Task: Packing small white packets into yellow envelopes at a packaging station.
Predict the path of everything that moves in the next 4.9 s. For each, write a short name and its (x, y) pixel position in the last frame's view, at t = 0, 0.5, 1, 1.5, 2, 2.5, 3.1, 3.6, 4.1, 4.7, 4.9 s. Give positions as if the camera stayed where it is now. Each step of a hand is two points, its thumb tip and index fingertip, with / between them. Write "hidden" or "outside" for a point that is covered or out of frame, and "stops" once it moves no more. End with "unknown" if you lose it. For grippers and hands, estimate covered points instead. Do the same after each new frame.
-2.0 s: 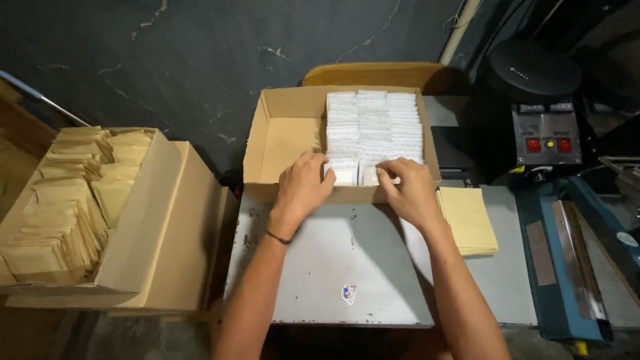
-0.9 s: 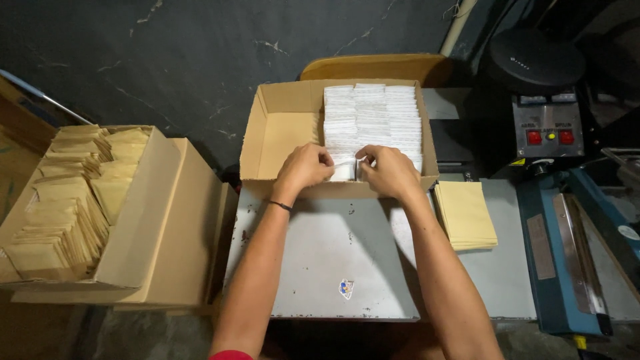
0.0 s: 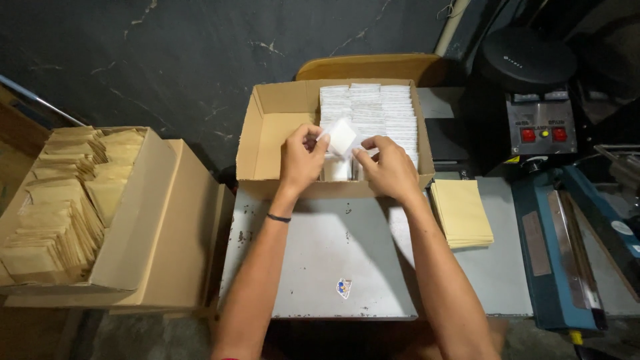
small white packet: (341, 138) (361, 145) (357, 152) (350, 148) (352, 144) (350, 145) (354, 149) (353, 157) (348, 150) stops
left hand: (326, 138)/(324, 135) (346, 155)/(340, 139) (352, 161)/(351, 144) (350, 151)/(346, 145) (348, 149)/(346, 147) (347, 148)/(343, 143) (346, 150)/(342, 143) (349, 152)/(346, 143) (347, 152)/(344, 142) (342, 144)/(338, 142) (336, 138)/(336, 139)
right hand: (356, 153)/(362, 148) (380, 135)/(377, 134) (363, 140)/(364, 132) (359, 142)/(361, 138) (355, 143)/(366, 149) (341, 151)/(347, 142) (354, 144)/(358, 141) (348, 139)/(352, 140) (352, 148)/(357, 145) (346, 158)/(350, 151) (344, 161)/(349, 145)

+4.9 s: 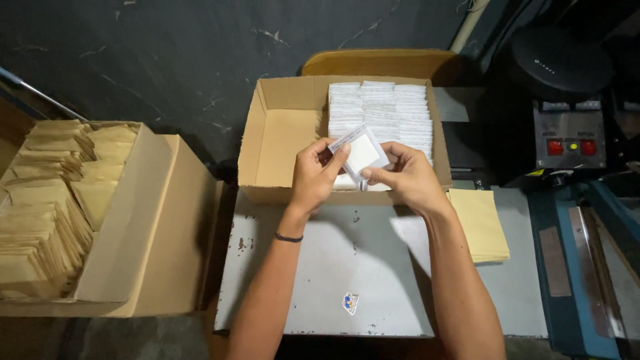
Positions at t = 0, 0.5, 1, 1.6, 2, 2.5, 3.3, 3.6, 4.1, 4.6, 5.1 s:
small white packet: (360, 154) (359, 153) (356, 156) (366, 154) (366, 157) (363, 157) (394, 175) (401, 233) (411, 234) (416, 228) (416, 228)
left hand: (350, 145)/(349, 146) (352, 148)/(350, 143) (351, 149)/(346, 142) (346, 143)/(350, 144) (353, 150)/(352, 151) (363, 165)/(353, 137) (369, 177)/(371, 158) (373, 219)/(372, 215) (393, 249)/(396, 234) (401, 248)/(400, 230) (399, 249)/(399, 234)
right hand: (358, 171)/(364, 153) (369, 160)/(372, 154) (374, 153)/(374, 142) (371, 160)/(372, 151) (383, 152)/(381, 146) (383, 147)/(386, 137) (398, 180)/(403, 176) (414, 234)/(411, 228) (414, 252)/(415, 238) (423, 248)/(420, 235) (421, 248)/(418, 238)

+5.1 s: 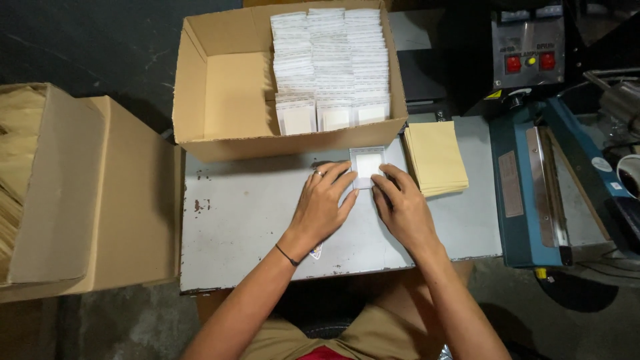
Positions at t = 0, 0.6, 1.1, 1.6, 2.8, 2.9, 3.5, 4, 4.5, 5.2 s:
small white packet: (297, 120) (297, 120) (297, 120) (297, 120) (294, 121) (295, 121) (301, 105) (331, 84) (333, 107) (323, 97)
left hand: (355, 191)/(354, 175) (356, 193)/(355, 176) (292, 122)/(294, 108) (277, 110)/(272, 104) (271, 116)/(269, 107) (269, 114)/(271, 108) (285, 100)/(284, 89) (301, 85)/(312, 94) (320, 76)/(324, 69) (305, 81)/(305, 92)
right hand: (377, 188)/(373, 178) (377, 189)/(374, 177) (328, 131)/(325, 123) (315, 107)/(304, 104) (315, 109)/(304, 105) (315, 109)/(306, 105) (303, 111)/(302, 104) (343, 83)/(342, 83) (327, 118)/(327, 111) (314, 89)/(312, 86)

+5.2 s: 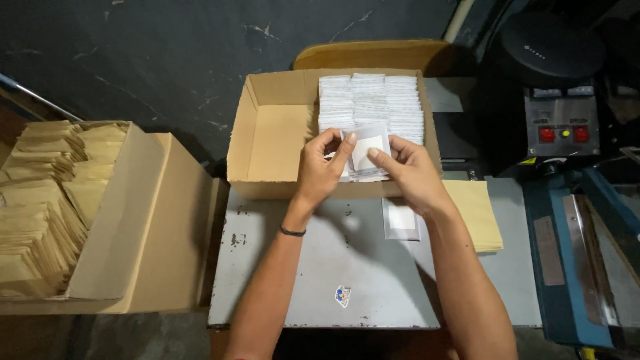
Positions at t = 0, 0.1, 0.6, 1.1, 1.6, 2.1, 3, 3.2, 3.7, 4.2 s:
left hand: (352, 137)/(350, 146) (352, 137)/(350, 147) (348, 133)/(347, 140) (359, 138)/(357, 146) (361, 145)/(354, 154) (363, 145)/(354, 156) (359, 150)/(352, 152) (363, 147)/(355, 149) (364, 148)/(357, 154) (362, 156)/(358, 145)
right hand: (362, 147)/(359, 143) (368, 142)/(366, 142) (366, 150)/(367, 145) (373, 153)/(375, 153) (373, 144)/(373, 149) (365, 157)/(373, 159) (369, 152)/(376, 159) (372, 142)/(374, 152) (370, 155)/(375, 156) (365, 155)/(375, 149)

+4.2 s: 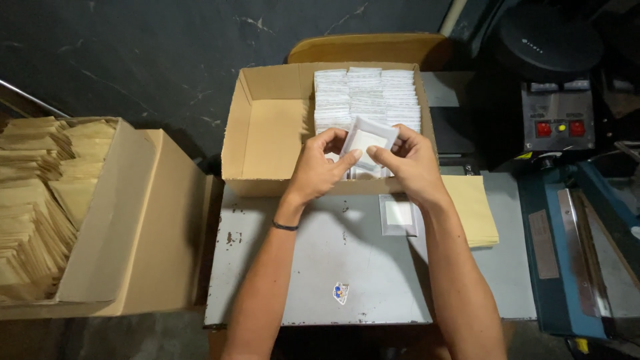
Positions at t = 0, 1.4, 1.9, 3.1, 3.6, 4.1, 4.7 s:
small white packet: (368, 146) (406, 217) stops
left hand: (360, 152)/(355, 142) (397, 230)/(381, 213) (393, 224)/(381, 216) (388, 221)/(386, 211) stops
right hand: (363, 151)/(373, 145) (407, 226)/(430, 217) (411, 227)/(422, 223) (417, 228)/(421, 222) (416, 228)/(420, 221) (413, 228)/(415, 222) (410, 230)/(413, 226)

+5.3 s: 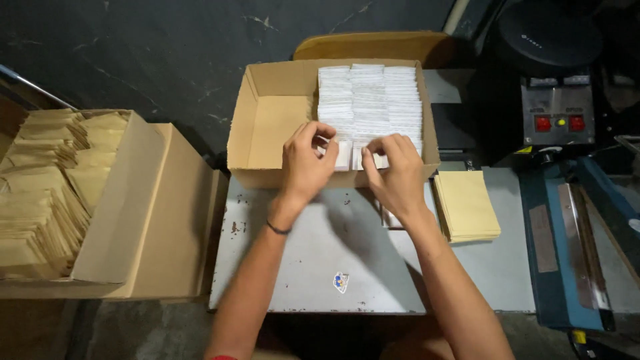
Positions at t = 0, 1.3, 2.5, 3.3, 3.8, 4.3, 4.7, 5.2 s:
small white packet: (340, 156) (336, 153) (355, 134) (352, 150) (352, 149) stops
left hand: (333, 141)/(331, 134) (325, 147)/(324, 139) (340, 146)/(330, 124) (348, 158)/(348, 147) (344, 159)/(342, 144) (340, 140)/(343, 136) (340, 137)/(344, 137) (340, 133)/(344, 135)
right hand: (368, 150)/(370, 153) (360, 147)/(352, 143) (371, 129)/(368, 119) (354, 134)/(357, 129) (355, 135)/(358, 135) (351, 138)/(352, 138) (355, 134)/(355, 136) (353, 138)/(359, 145)

